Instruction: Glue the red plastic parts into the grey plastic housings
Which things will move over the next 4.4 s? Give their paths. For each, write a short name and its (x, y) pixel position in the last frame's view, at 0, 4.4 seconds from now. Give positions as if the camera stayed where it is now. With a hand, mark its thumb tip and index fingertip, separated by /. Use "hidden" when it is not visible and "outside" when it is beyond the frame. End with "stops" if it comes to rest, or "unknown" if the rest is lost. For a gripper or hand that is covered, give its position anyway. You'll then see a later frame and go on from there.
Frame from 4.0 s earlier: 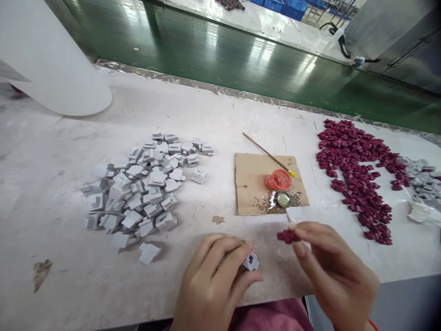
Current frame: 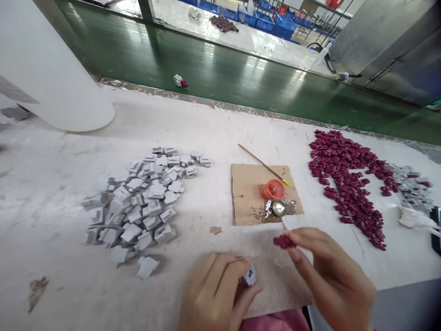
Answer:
grey plastic housing: (249, 275) (170, 85)
red plastic part: (283, 242) (177, 85)
right hand: (291, 249)/(287, 240) (292, 213)/(283, 206)

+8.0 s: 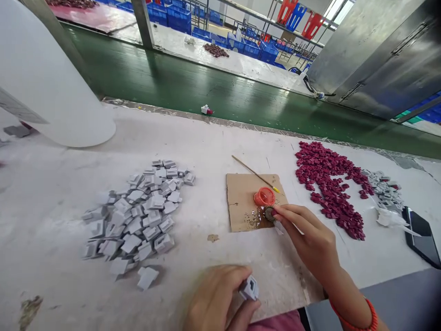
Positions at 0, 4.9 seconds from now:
grey plastic housing: (249, 288) (181, 105)
red plastic part: (274, 211) (186, 105)
right hand: (283, 216)/(273, 209) (292, 291)/(293, 285)

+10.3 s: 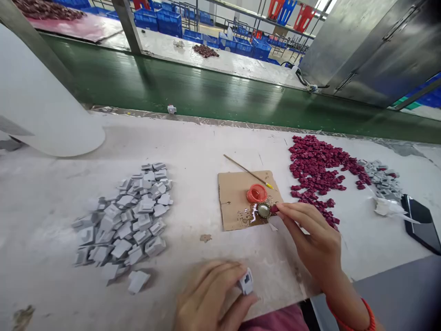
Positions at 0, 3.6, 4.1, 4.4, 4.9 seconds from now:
red plastic part: (274, 210) (175, 106) stops
red plastic part: hidden (306, 260) (291, 218) (269, 212) (269, 214)
right hand: (284, 216)/(275, 210) (311, 267)/(305, 251) (298, 224)/(295, 214) (282, 214)/(268, 209) (280, 223)/(271, 214)

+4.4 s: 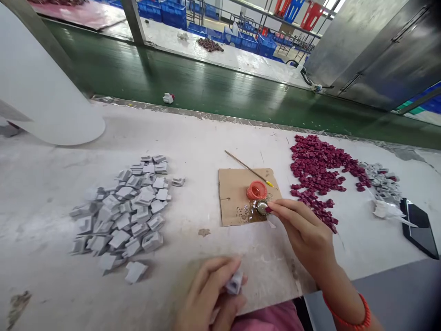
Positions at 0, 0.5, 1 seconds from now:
red plastic part: (269, 209) (269, 211) (243, 268)
right hand: (281, 212)/(268, 206) (279, 221)/(271, 211) (256, 275)/(249, 270)

